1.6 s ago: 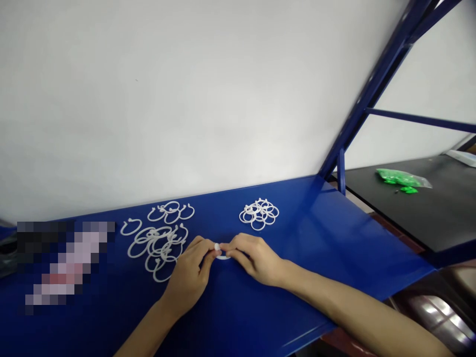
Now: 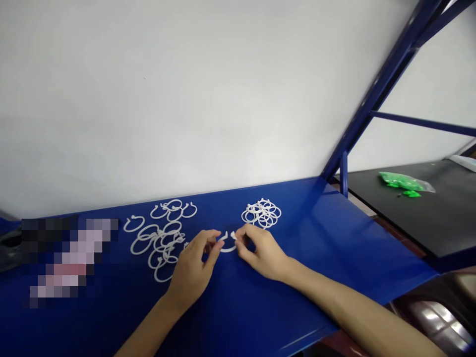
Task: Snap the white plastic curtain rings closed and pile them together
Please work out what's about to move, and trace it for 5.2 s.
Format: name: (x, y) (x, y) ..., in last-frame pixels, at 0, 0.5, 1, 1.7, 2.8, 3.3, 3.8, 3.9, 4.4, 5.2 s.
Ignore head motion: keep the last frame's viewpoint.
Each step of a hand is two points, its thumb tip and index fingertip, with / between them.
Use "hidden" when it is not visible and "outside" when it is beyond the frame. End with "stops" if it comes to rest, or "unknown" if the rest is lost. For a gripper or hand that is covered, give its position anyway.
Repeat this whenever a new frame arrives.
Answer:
white plastic curtain ring: (227, 243) (229, 255) (229, 258) (273, 210) hidden hidden hidden hidden hidden hidden
white plastic curtain ring: hidden hidden hidden hidden (228, 237) (233, 236) (227, 251) (226, 252) (269, 206) hidden
white plastic curtain ring: hidden hidden hidden hidden (220, 240) (201, 245) (201, 245) (201, 245) (201, 245) (217, 245)
left hand: (221, 242)/(219, 237) (221, 246)/(222, 259) (219, 251)/(223, 262) (181, 232)/(185, 226) (221, 238)/(213, 238) (208, 237)/(212, 227) (220, 241)/(221, 248) (219, 245)/(221, 252) (194, 242)/(200, 234) (211, 239)/(209, 241)
right hand: (238, 242)/(237, 243) (234, 250)/(228, 251) (232, 260)/(226, 260) (274, 205)/(273, 206) (232, 247)/(236, 241) (239, 236)/(233, 227) (233, 248)/(235, 251) (233, 250)/(236, 257) (272, 201)/(270, 199) (245, 227)/(244, 220)

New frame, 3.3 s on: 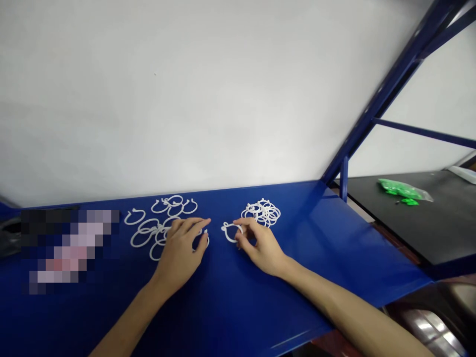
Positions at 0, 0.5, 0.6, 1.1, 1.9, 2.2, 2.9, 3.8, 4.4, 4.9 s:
white plastic curtain ring: (233, 233) (226, 247) (225, 249) (269, 206) hidden hidden hidden hidden hidden hidden
white plastic curtain ring: (201, 241) (201, 241) (201, 241) (200, 241) (216, 241) (227, 242) (244, 223) (275, 204) hidden hidden
white plastic curtain ring: hidden hidden hidden hidden hidden hidden hidden (190, 230) (221, 245) (223, 251)
left hand: (208, 233)/(212, 224) (220, 238)/(220, 244) (219, 241)/(220, 248) (194, 238)/(200, 230) (211, 235)/(209, 238) (221, 239)/(220, 239) (213, 235)/(211, 230) (191, 221)/(191, 214) (221, 236)/(221, 230) (221, 245)/(223, 243)
right hand: (238, 234)/(233, 225) (232, 245)/(234, 248) (233, 247)/(235, 254) (272, 201)/(270, 200) (245, 225)/(244, 218) (234, 238)/(232, 237) (250, 217)/(245, 217) (272, 197)/(270, 195) (230, 246)/(228, 241) (232, 253)/(227, 257)

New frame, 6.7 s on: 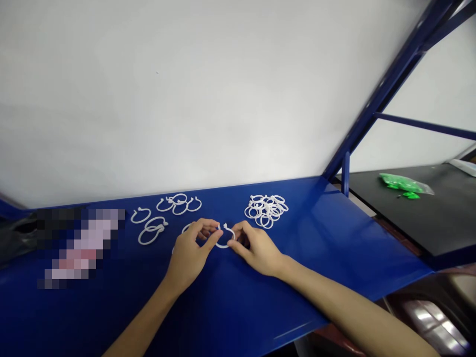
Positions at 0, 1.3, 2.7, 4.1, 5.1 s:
white plastic curtain ring: (224, 237) (233, 241) hidden hidden hidden
white plastic curtain ring: (190, 231) (190, 231) (215, 239) (255, 201) hidden
white plastic curtain ring: (183, 248) (183, 248) hidden hidden (225, 235)
left hand: (221, 229)/(219, 226) (226, 233)/(226, 233) (213, 220)/(214, 223) (195, 231)/(204, 220) (218, 233)/(216, 235)
right hand: (229, 243)/(232, 236) (238, 235)/(231, 234) (220, 240)/(219, 241) (253, 197)/(249, 195) (228, 231)/(223, 229)

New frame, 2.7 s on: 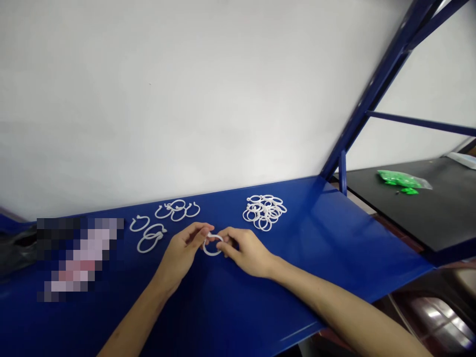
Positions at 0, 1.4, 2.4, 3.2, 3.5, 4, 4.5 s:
white plastic curtain ring: (213, 245) (252, 204) hidden hidden hidden hidden hidden
white plastic curtain ring: hidden hidden (221, 240) (223, 248) (242, 218) hidden hidden
left hand: (209, 226)/(211, 228) (192, 238)/(201, 226) (214, 238)/(213, 240) (220, 243)/(217, 253) (197, 225)/(196, 217) (194, 228)/(195, 221) (191, 232)/(198, 215)
right hand: (216, 245)/(215, 247) (250, 200)/(245, 199) (224, 236)/(220, 234) (228, 245)/(219, 244) (246, 213)/(237, 207) (250, 203)/(250, 203) (244, 210)/(240, 208)

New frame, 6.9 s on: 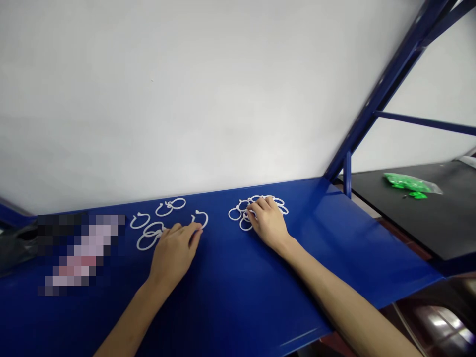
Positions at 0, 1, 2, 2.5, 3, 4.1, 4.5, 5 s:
white plastic curtain ring: (199, 219) (217, 246) (248, 215) hidden hidden hidden hidden hidden
white plastic curtain ring: (178, 203) (178, 203) (179, 203) (216, 217) (226, 235) (259, 213) hidden hidden
white plastic curtain ring: (164, 209) (164, 209) (164, 209) (164, 209) (164, 209) (177, 214) (205, 215) (222, 235)
left hand: (200, 231)/(201, 229) (215, 240)/(216, 241) (188, 207)/(183, 200) (211, 230)/(216, 225) (220, 229)/(221, 232) (185, 220)/(184, 211) (205, 225)/(205, 226) (220, 235)/(219, 231)
right hand: (249, 210)/(248, 210) (226, 246)/(217, 249) (250, 208)/(247, 208) (236, 222)/(234, 217) (232, 231)/(226, 228) (256, 209)/(254, 212) (241, 218)/(239, 215) (228, 235)/(228, 231)

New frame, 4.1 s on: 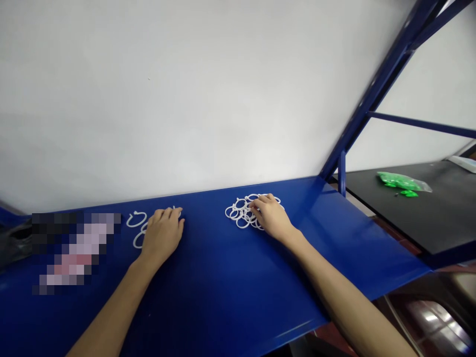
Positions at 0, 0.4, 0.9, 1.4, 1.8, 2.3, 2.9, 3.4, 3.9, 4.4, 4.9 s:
white plastic curtain ring: (174, 212) (201, 212) (219, 233) (219, 238) (219, 241) (257, 204) hidden hidden hidden hidden hidden
white plastic curtain ring: (149, 228) (149, 228) (149, 228) (149, 228) (149, 228) (159, 231) (171, 235) (207, 242) (216, 241) (219, 240) (214, 239)
white plastic curtain ring: (141, 240) (141, 240) (141, 240) (141, 240) (141, 240) hidden hidden (196, 255) (204, 247) (188, 238) hidden
left hand: (182, 218)/(181, 210) (202, 223)/(201, 223) (216, 232)/(216, 228) (218, 232)/(218, 239) (215, 237)/(218, 244) (164, 224)/(164, 214) (179, 224)/(178, 218) (207, 228)/(207, 230) (214, 250)/(216, 230) (206, 241)/(207, 225) (212, 232)/(212, 233)
right hand: (253, 207)/(251, 210) (237, 215)/(236, 213) (224, 232)/(224, 228) (226, 237)/(223, 241) (227, 242)/(221, 249) (257, 200)/(254, 202) (253, 202)/(252, 203) (216, 253)/(216, 238) (224, 240)/(218, 235) (226, 236)/(220, 232) (224, 240)/(219, 237)

